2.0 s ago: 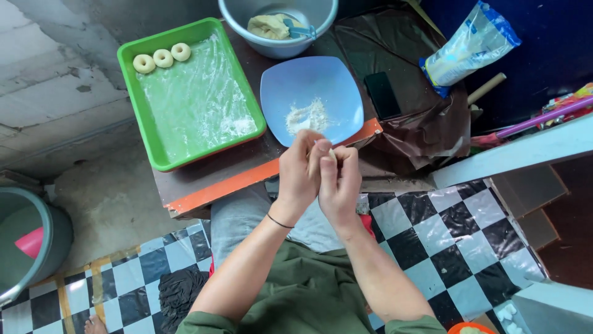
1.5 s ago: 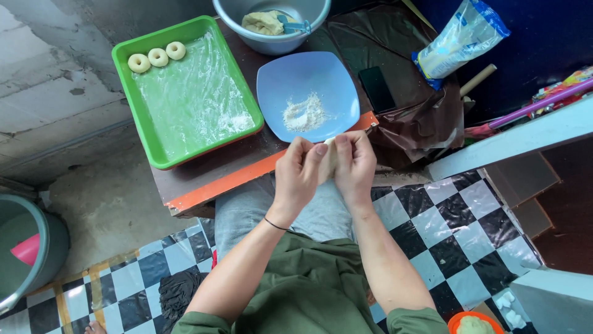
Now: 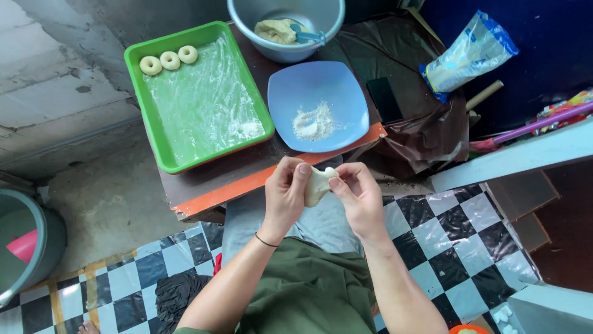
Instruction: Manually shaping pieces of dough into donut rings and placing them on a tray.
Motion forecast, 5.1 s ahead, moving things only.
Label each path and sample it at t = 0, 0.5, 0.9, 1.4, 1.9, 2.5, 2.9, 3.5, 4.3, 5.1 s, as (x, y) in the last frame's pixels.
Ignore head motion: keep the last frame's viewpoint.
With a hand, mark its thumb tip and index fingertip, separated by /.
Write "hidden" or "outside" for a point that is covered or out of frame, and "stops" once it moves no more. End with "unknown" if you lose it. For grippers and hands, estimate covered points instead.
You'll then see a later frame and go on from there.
small piece of dough: (319, 184) (286, 164) (248, 146) (315, 118) (336, 106) (313, 118) (306, 87) (306, 87) (305, 90) (304, 111)
left hand: (305, 164)/(310, 170) (290, 155)/(288, 151) (248, 141)/(246, 134) (309, 111)/(309, 103) (322, 98)/(329, 99) (297, 120)/(296, 110) (307, 95)/(299, 87) (308, 86)/(305, 81) (308, 90)/(306, 80) (307, 98)/(302, 118)
right hand: (331, 178)/(335, 171) (290, 161)/(293, 144) (258, 138)/(259, 132) (321, 118)/(318, 110) (349, 111)/(344, 97) (335, 115)/(328, 103) (313, 96)/(319, 87) (316, 89)/(314, 80) (314, 83)/(307, 89) (322, 93)/(317, 112)

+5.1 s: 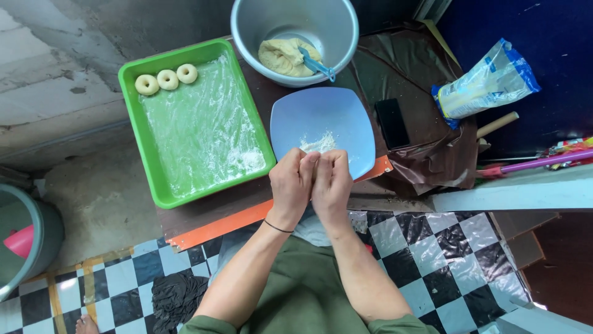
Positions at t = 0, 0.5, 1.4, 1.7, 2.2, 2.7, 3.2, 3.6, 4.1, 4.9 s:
small piece of dough: (309, 164) (308, 177) (294, 132) (302, 145) (305, 159) (302, 150) (280, 134) (307, 144) (314, 145) (325, 147)
left hand: (313, 155)/(306, 172) (298, 154)/(295, 175) (279, 118)/(304, 117) (281, 121)/(308, 118) (299, 134)/(332, 128) (310, 148)/(318, 126) (266, 104)/(296, 85) (302, 112)/(310, 94) (302, 150)/(326, 135) (325, 127)/(345, 120)
right hand: (329, 155)/(322, 168) (324, 154)/(324, 173) (298, 162)/(298, 136) (300, 181)/(304, 142) (295, 185)/(304, 141) (352, 144)/(351, 109) (271, 163)/(280, 99) (299, 131)/(315, 80) (266, 165)/(277, 104) (323, 130)/(332, 79)

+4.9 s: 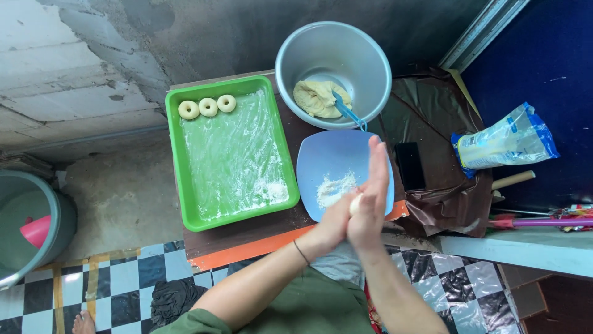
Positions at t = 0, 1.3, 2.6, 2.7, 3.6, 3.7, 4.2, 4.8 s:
small piece of dough: (357, 204) (335, 183) (324, 172) (332, 172) (337, 194) (323, 186) (327, 181) (330, 174)
left hand: (357, 183)/(375, 175) (339, 174)/(326, 143) (325, 159)/(329, 135) (338, 177)/(343, 149) (337, 167)/(343, 144) (326, 159)/(330, 137) (346, 172)/(341, 147) (319, 158)/(330, 137)
right hand: (362, 199)/(372, 147) (369, 183)/(340, 151) (335, 208)/(321, 176) (328, 210)/(316, 177) (333, 216)/(339, 161) (335, 214)/(336, 163) (370, 174)/(343, 142) (344, 203)/(331, 167)

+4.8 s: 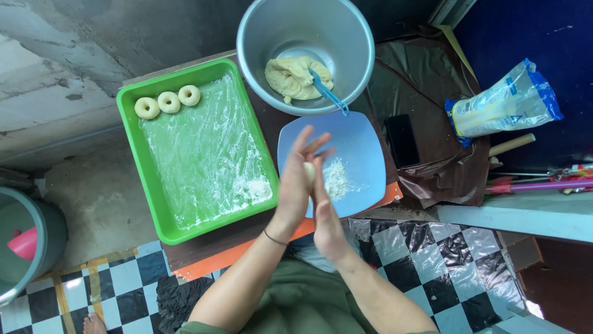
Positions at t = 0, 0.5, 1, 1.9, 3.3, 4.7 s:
small piece of dough: (309, 173) (312, 165) (328, 192) (324, 188) (327, 176) hidden
left hand: (295, 155)/(307, 128) (320, 164)/(313, 128) (326, 182)/(326, 138) (318, 164)/(317, 132) (333, 172)/(323, 137) (309, 170)/(325, 151)
right hand: (325, 210)/(310, 163) (352, 193)/(340, 148) (329, 203)/(305, 172) (362, 206)/(336, 149) (345, 207)/(339, 155) (304, 206)/(312, 147)

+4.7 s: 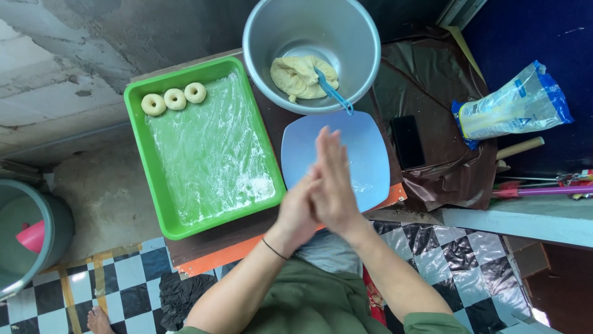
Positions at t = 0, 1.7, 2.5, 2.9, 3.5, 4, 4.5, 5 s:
small piece of dough: hidden hidden (328, 176) (325, 183) (326, 188) (327, 189) (322, 185) (329, 187)
left hand: (309, 170)/(326, 151) (306, 158)/(338, 144) (317, 170)/(332, 155) (324, 184)/(327, 171) (325, 194)/(332, 173) (321, 190)/(328, 177) (324, 187)/(325, 176) (331, 196)/(328, 175)
right hand: (304, 206)/(312, 147) (293, 218)/(295, 166) (326, 186)/(335, 161) (336, 187)/(335, 173) (338, 191)/(335, 182) (344, 185)/(341, 174) (334, 194)/(334, 172) (337, 191)/(335, 174)

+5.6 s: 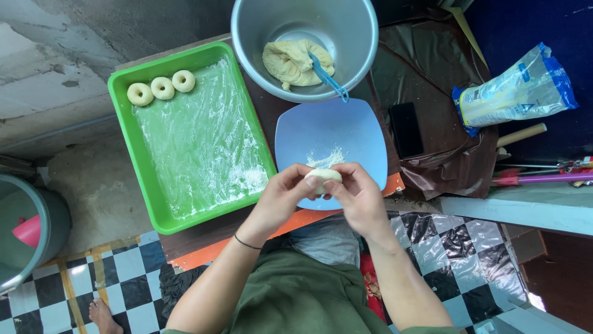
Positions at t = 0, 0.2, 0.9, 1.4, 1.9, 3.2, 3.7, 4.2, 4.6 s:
small piece of dough: (323, 179) (371, 151) (384, 159) (370, 156) (299, 196) (291, 222) stops
left hand: (316, 177)/(323, 175) (308, 184)/(310, 169) (298, 195)/(284, 190) (301, 194)/(288, 189) (305, 187)/(314, 182) (300, 205)/(305, 209) stops
right hand: (329, 183)/(332, 169) (374, 156)/(379, 140) (386, 148)/(375, 142) (362, 159)/(356, 144) (326, 174)/(322, 146) (308, 197)/(308, 157) (326, 205)/(337, 166) (319, 207)/(337, 172) (317, 179)/(330, 148)

